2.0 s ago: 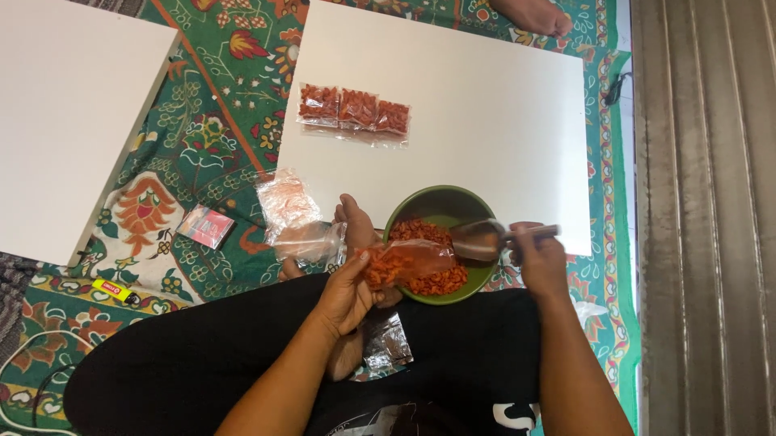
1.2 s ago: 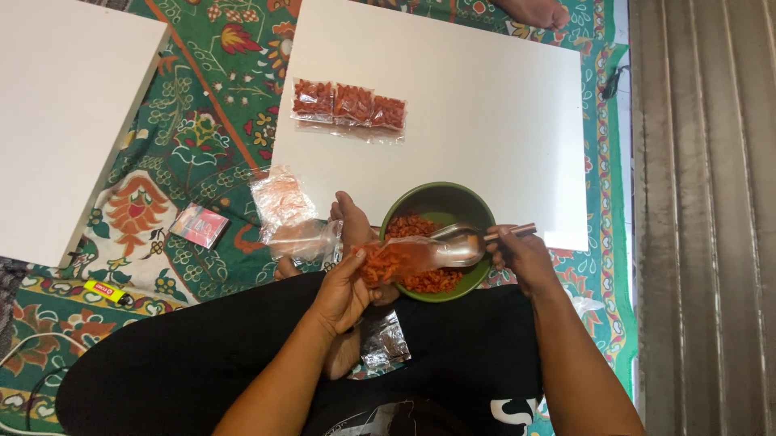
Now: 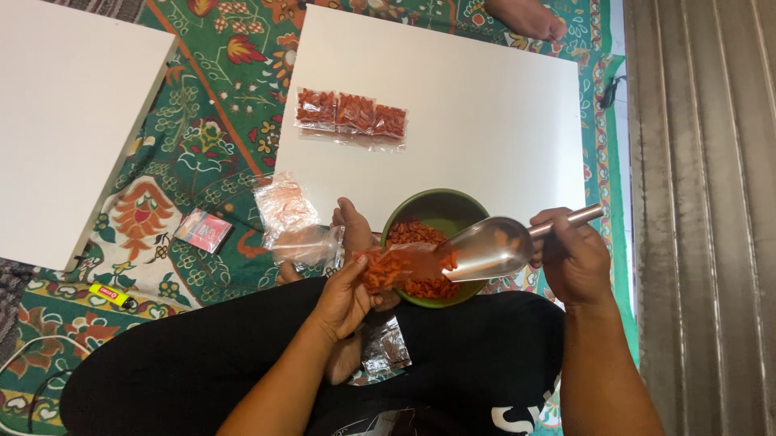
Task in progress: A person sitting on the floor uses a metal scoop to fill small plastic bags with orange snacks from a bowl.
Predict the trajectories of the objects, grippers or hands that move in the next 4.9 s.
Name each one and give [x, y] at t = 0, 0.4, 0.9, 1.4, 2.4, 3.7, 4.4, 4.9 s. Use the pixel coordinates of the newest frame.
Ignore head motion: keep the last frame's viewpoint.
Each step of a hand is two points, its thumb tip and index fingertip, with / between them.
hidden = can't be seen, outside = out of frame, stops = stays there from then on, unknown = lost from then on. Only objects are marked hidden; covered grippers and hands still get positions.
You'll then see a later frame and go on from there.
metal scoop: [500, 246] [497, 239] [476, 247] [485, 243] stops
clear plastic bag of orange snacks: [400, 266] [401, 266] [400, 265] [401, 264] [425, 270] [402, 254] [409, 267] [432, 284]
left hand: [364, 255]/[378, 249] [363, 254]/[377, 248] [364, 252]/[376, 250] [365, 251]/[378, 248] [373, 264]/[378, 243] [420, 290]/[410, 277] [410, 304]/[406, 283] [437, 339]/[437, 302]
right hand: [567, 216]/[538, 220] [576, 217]/[545, 216] [518, 227]/[505, 233] [534, 231]/[572, 221] [448, 285]/[453, 280] [403, 303]/[411, 268] [412, 300]/[417, 287] [435, 313]/[438, 293]

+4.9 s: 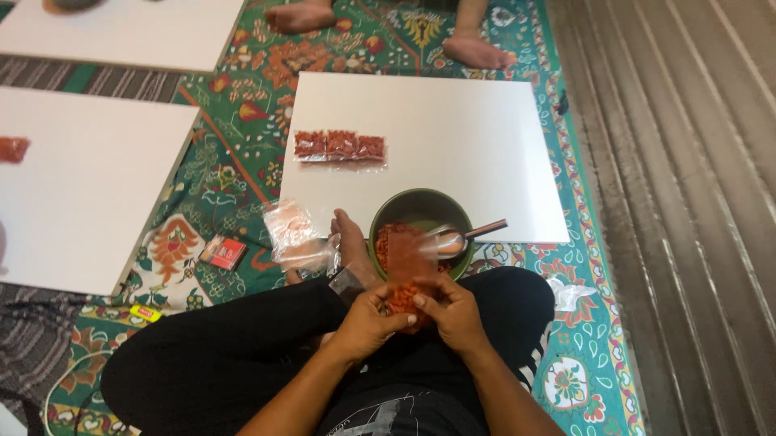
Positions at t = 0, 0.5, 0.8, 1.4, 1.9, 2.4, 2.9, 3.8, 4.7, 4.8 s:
clear plastic bag of orange snacks: [406, 276] [463, 313] [462, 304] [477, 299] [488, 308] [476, 325] [473, 316] [377, 141] [335, 134] [347, 133]
left hand: [415, 320]/[413, 292] [454, 337]/[458, 316] [464, 330]/[462, 305] [457, 300]/[457, 300] [380, 230]/[386, 225] [413, 302]/[423, 277] [361, 244]/[381, 237] [350, 309]/[325, 264] [346, 304]/[313, 259] [345, 303]/[314, 259]
right hand: [411, 299]/[413, 284] [461, 318]/[459, 318] [464, 300]/[463, 296] [480, 299]/[480, 296] [500, 320]/[530, 287] [471, 359]/[477, 316] [471, 331]/[473, 314] [404, 154]/[411, 164] [360, 142]/[376, 146] [365, 141]/[380, 141]

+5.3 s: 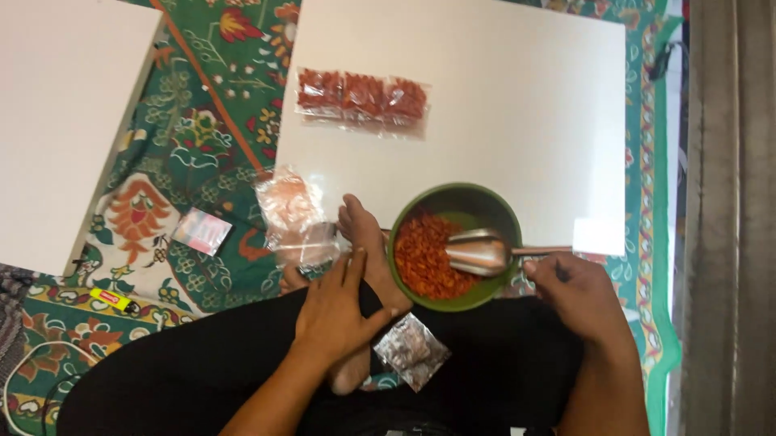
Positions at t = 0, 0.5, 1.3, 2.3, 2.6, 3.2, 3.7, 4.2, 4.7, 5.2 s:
green bowl of orange snacks: [455, 246] [458, 238] [498, 184] stops
small clear plastic bag: [411, 350] [421, 355] [370, 316] [361, 307] [358, 306] [390, 299] [489, 326] [515, 339] [479, 298] [451, 230]
left hand: [394, 311]/[360, 256] [409, 341]/[402, 323] [362, 318]/[361, 316] [354, 296]/[357, 294] [354, 293]/[356, 292] [376, 292]/[375, 287] [443, 298]/[433, 292] [477, 324]/[473, 308] [397, 240]/[457, 257] [405, 247]/[406, 228]
right hand: [528, 263]/[527, 277] [506, 268]/[515, 253] [479, 259]/[474, 253] [466, 251]/[477, 222] [609, 258]/[656, 238] [560, 342]/[568, 325] [546, 343]/[556, 324] [555, 327]/[565, 282] [541, 275]/[537, 256] [520, 225]/[521, 214]

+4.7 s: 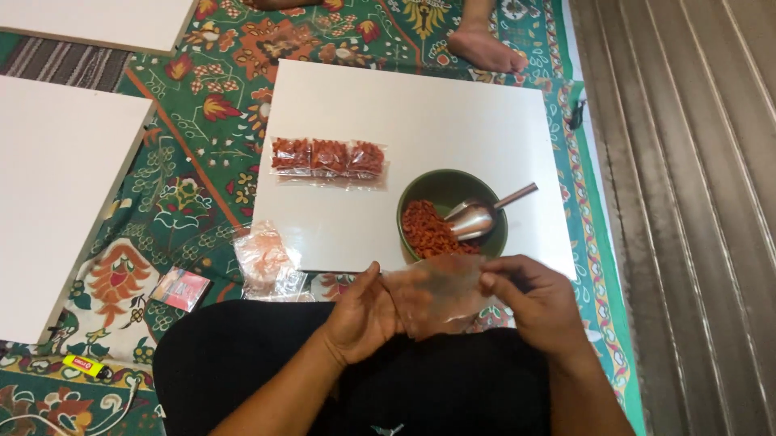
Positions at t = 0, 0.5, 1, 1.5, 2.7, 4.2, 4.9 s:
small clear plastic bag: [438, 294] [421, 261] [431, 257] [434, 259] [396, 266] [389, 289] [389, 287]
left hand: [376, 263]/[423, 275] [384, 276]/[385, 264] [384, 269]/[382, 265] [385, 264]/[387, 274] [374, 268]/[365, 253] [400, 308]/[399, 279] [383, 300]/[391, 285]
right hand: [487, 283]/[483, 270] [473, 254]/[473, 247] [485, 253]/[485, 247] [482, 255]/[483, 248] [439, 294]/[436, 280] [410, 298]/[403, 265] [410, 303]/[402, 274]

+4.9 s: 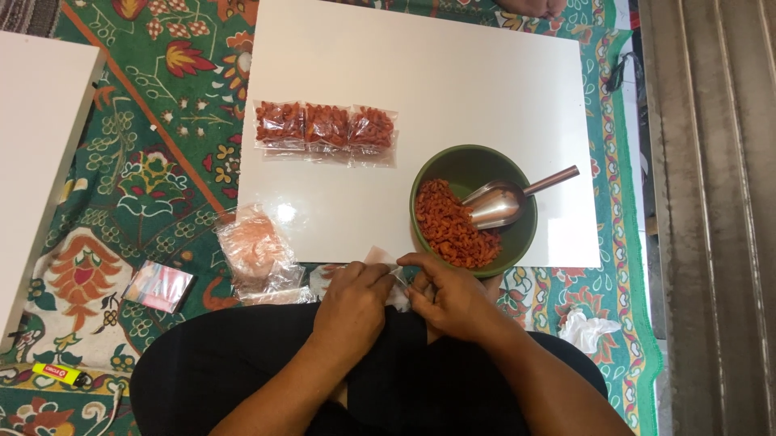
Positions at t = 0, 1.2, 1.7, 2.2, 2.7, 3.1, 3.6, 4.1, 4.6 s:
metal scoop: [500, 203] [445, 245] [442, 234] [439, 242] [439, 238] [437, 248] [428, 249] [426, 247] [455, 234]
small clear plastic bag: [388, 276] [330, 228] [342, 220] [343, 245] [327, 240] [320, 246] [317, 255] [316, 256] [321, 224]
left hand: [381, 293]/[391, 274] [313, 240]/[334, 226] [320, 239]/[343, 232] [342, 245]/[355, 237] [357, 270]/[374, 247] [366, 274]/[379, 248] [367, 276]/[374, 243] [365, 271]/[368, 239] [348, 245]/[364, 235]
right hand: [413, 295]/[404, 260] [469, 232]/[466, 232] [481, 198]/[493, 195] [478, 205]/[469, 216] [492, 200]/[478, 212] [505, 212]/[487, 222] [490, 217]/[479, 229] [499, 227]/[486, 232] [479, 222]/[479, 223]

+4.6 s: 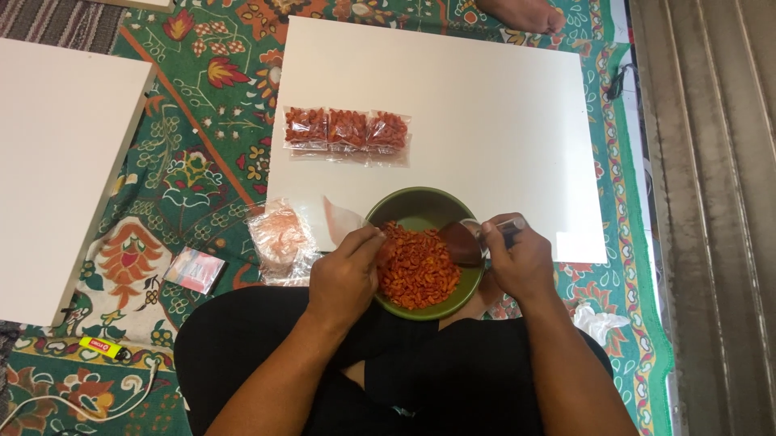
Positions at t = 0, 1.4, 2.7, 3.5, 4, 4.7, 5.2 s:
metal scoop: [468, 240] [448, 251] [433, 249] [452, 248] [440, 246] [441, 249] [446, 256]
small clear plastic bag: [347, 226] [354, 241] [352, 237] stops
left hand: [371, 246]/[385, 237] [375, 268]/[391, 243] [369, 257]/[385, 239] stops
right hand: [491, 227]/[491, 229] [515, 229]/[500, 235] [458, 251]/[450, 245] [511, 214]/[492, 223] [508, 227]/[491, 230] [509, 233]/[493, 234] [492, 225]/[484, 235]

